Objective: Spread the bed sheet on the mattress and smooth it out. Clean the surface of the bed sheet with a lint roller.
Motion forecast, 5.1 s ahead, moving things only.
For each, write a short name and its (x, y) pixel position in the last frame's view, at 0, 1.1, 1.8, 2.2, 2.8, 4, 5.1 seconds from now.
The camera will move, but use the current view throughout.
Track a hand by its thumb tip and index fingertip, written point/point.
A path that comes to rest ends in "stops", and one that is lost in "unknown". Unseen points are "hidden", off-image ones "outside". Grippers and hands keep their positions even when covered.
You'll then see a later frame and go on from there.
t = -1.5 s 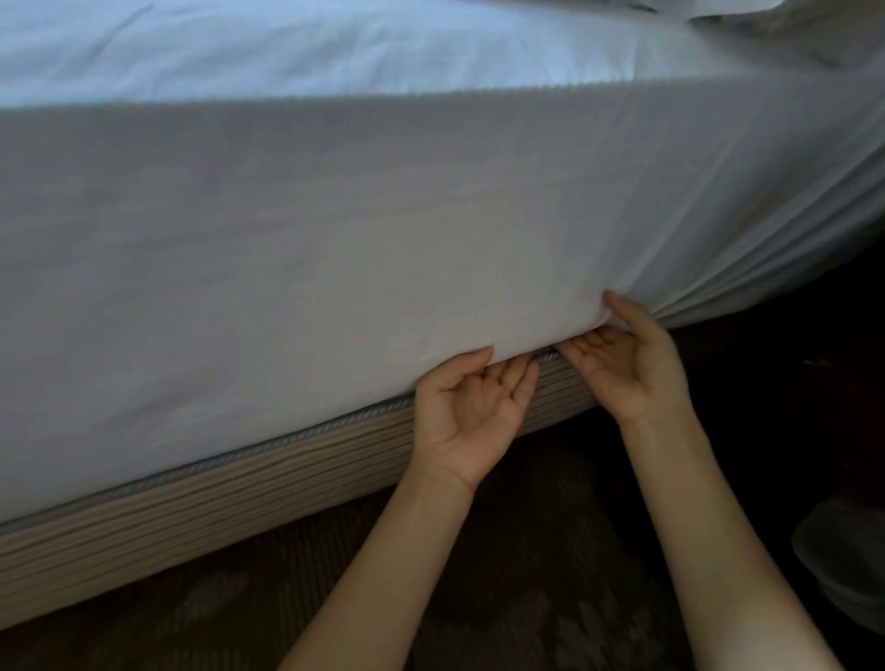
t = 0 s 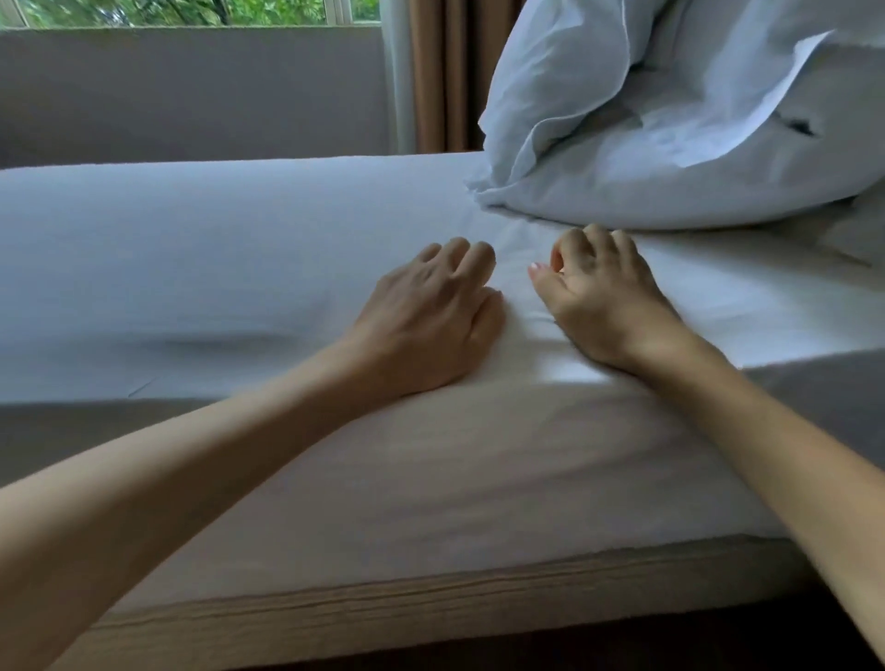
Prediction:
pink lint roller: hidden hidden hidden hidden hidden outside (339, 88)
left hand: (500, 293)/(474, 285) (497, 314)/(485, 294) outside unknown
right hand: (530, 262)/(558, 270) (538, 282)/(560, 288) unknown

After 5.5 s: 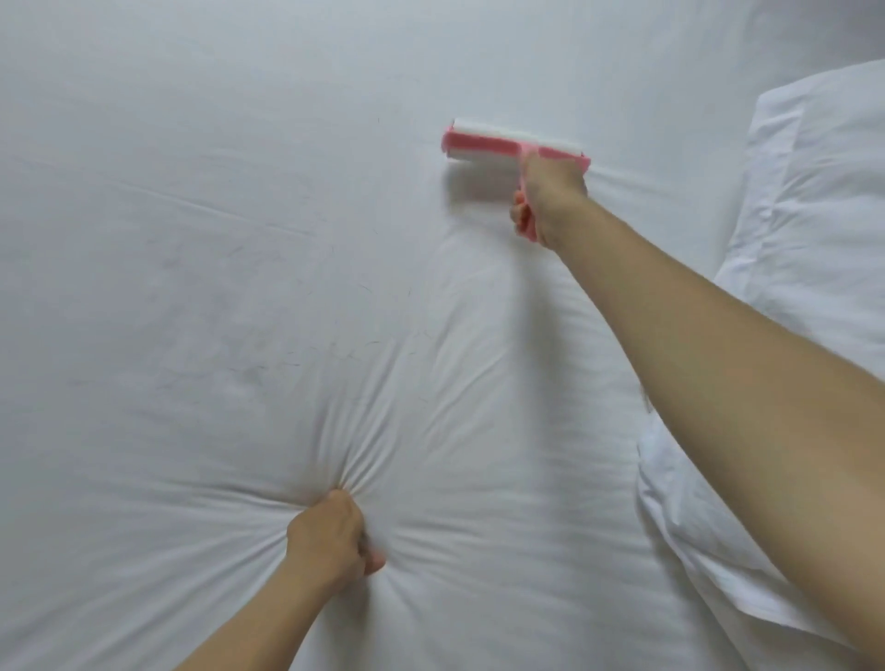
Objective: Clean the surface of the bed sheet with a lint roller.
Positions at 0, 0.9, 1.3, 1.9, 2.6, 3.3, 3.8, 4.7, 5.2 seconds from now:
pink lint roller: (520, 148) (599, 273) (601, 247) (460, 245) (371, 386) (276, 429) (222, 136) (80, 118) (127, 629)
left hand: (383, 538)/(351, 495) (390, 541)/(355, 495) (392, 541)/(355, 494) (393, 542)/(360, 498) (377, 540)/(346, 506) (343, 551)/(317, 536) (167, 483)/(100, 478) (162, 477)/(126, 459) (98, 575)/(78, 514)
right hand: (532, 140)/(521, 175) (595, 278)/(583, 313) (600, 270)/(586, 316) (468, 264)/(460, 292) (404, 420)/(406, 460) (336, 474)/(354, 523) (270, 150)/(280, 192) (151, 130)/(153, 166) (193, 666)/outside

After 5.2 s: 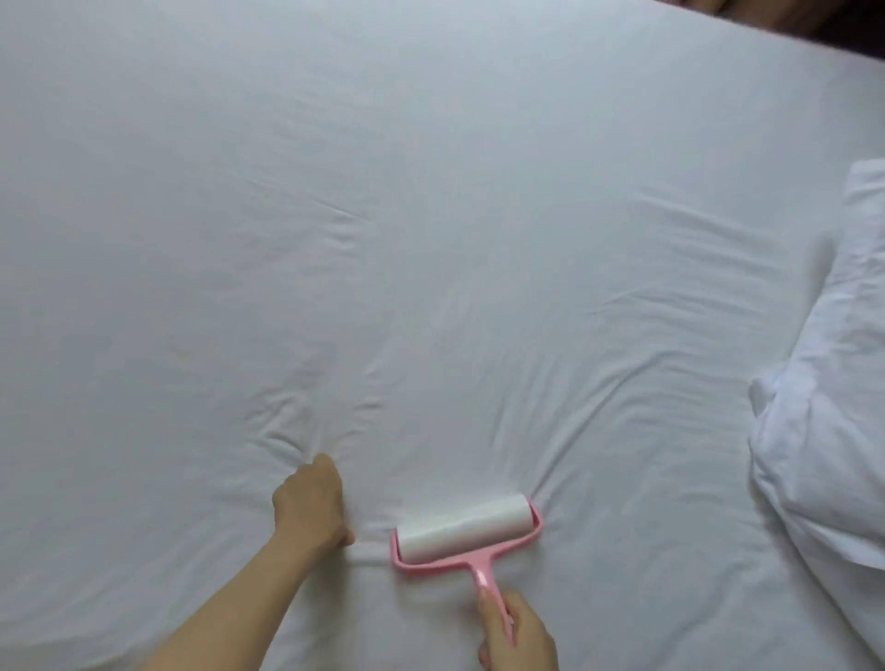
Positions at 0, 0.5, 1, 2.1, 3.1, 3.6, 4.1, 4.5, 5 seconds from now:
pink lint roller: (473, 553) (576, 312) (605, 636) (694, 370) (352, 197) (237, 554) (235, 200) (134, 575) (118, 178)
left hand: (344, 529)/(323, 480) (345, 541)/(327, 491) (377, 530)/(379, 516) (487, 545)/(478, 562) (204, 427)/(196, 442) (133, 415)/(124, 430) (119, 413)/(107, 431) (63, 429)/(53, 451) (45, 421)/(38, 443)
right hand: (471, 593)/(489, 639) (579, 317)/(566, 347) outside (701, 379)/(681, 403) (352, 212)/(354, 224) (215, 594)/(195, 645) (245, 195)/(236, 234) (117, 584)/outside (127, 191)/(115, 205)

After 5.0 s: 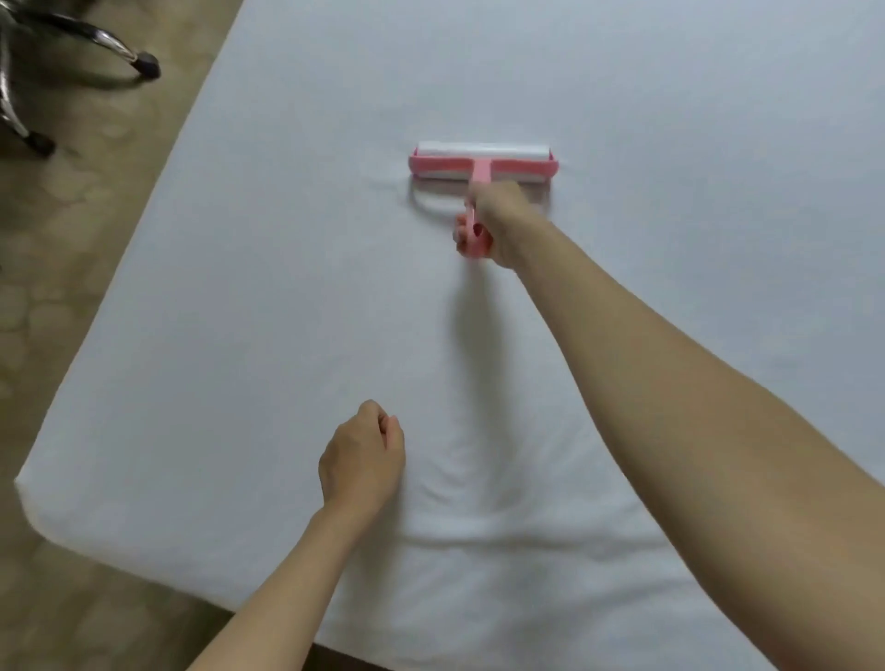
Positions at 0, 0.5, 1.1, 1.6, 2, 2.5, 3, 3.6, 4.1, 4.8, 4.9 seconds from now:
pink lint roller: (483, 167) (497, 555) (368, 255) (263, 291) (252, 274) (147, 167) (106, 547) (297, 471) (460, 303) (600, 378) (652, 293)
left hand: (382, 411)/(378, 433) (307, 442)/(303, 466) (224, 379)/(221, 395) (157, 371)/(155, 388) (128, 374)/(124, 391) (83, 393)/(76, 411) (51, 423)/(37, 443) (185, 415)/(173, 433) (285, 440)/(273, 457) (386, 454)/(375, 470) (412, 450)/(399, 464)
right hand: (486, 181)/(470, 196) (486, 603)/(497, 659) (366, 277)/(359, 310) (287, 319)/(257, 357) (248, 306)/(232, 343) (163, 190)/(151, 222) (56, 566)/(90, 635) (274, 519)/(257, 558) (460, 329)/(440, 362) (590, 411)/(573, 457) (647, 313)/(635, 345)

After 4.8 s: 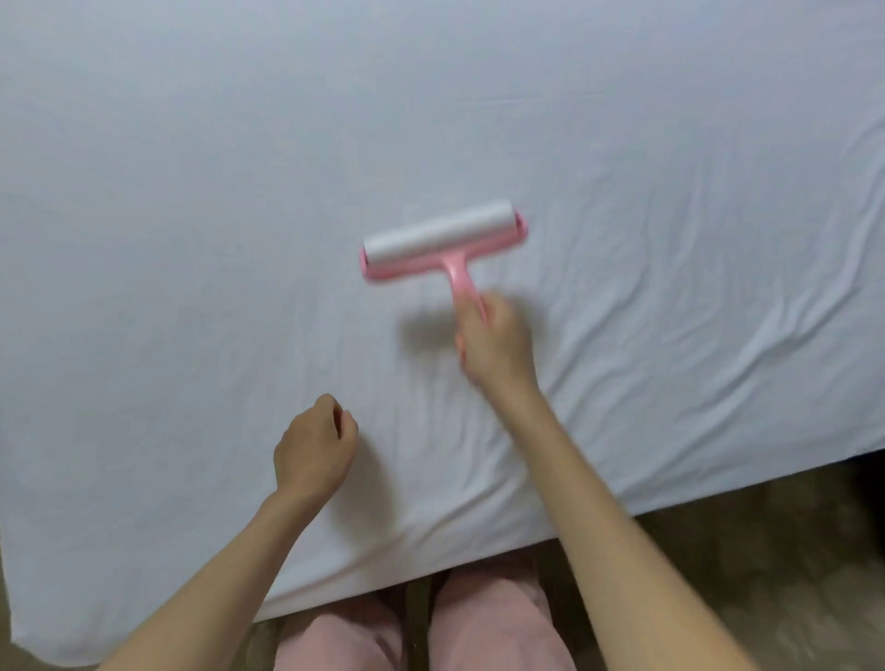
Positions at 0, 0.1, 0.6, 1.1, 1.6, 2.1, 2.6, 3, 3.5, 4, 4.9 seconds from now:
pink lint roller: (449, 255) (463, 170) (625, 482) (656, 341) (741, 231) (775, 498) (520, 203) (526, 560) (193, 465) (107, 485) outside
left hand: (336, 411)/(334, 428) (355, 396)/(350, 413) (446, 390)/(444, 409) (504, 359)/(500, 374) (566, 353)/(559, 367) (506, 363)/(502, 377) (327, 391)/(325, 407) (177, 474)/(173, 496) (78, 581)/(69, 607) (9, 544)/(4, 563) outside
right hand: (457, 284)/(461, 324) (470, 189)/(472, 219) (644, 521)/(656, 565) (672, 367)/(666, 403) (765, 252)/(747, 286) (793, 523)/(778, 561) (519, 227)/(513, 254) (523, 602)/(516, 635) (201, 492)/(200, 528) (120, 512)/(123, 536) outside

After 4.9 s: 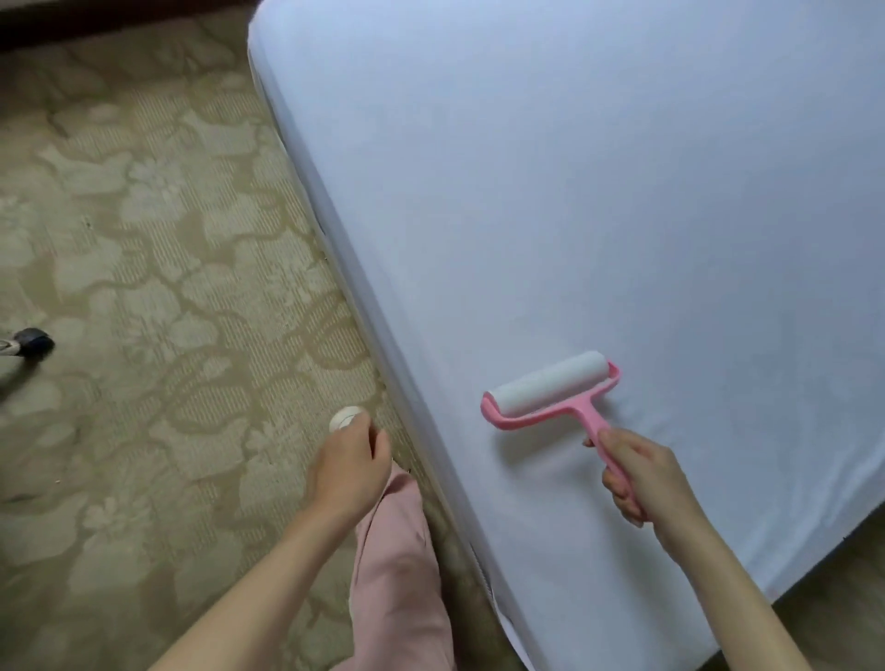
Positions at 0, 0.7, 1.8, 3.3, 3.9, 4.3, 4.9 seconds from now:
pink lint roller: (567, 401) outside outside outside outside outside outside
left hand: (375, 427)/(371, 449) (309, 83)/(301, 88) outside outside outside outside outside
right hand: (603, 430)/(585, 446) (407, 16)/(402, 38) outside/(342, 4) outside outside outside outside

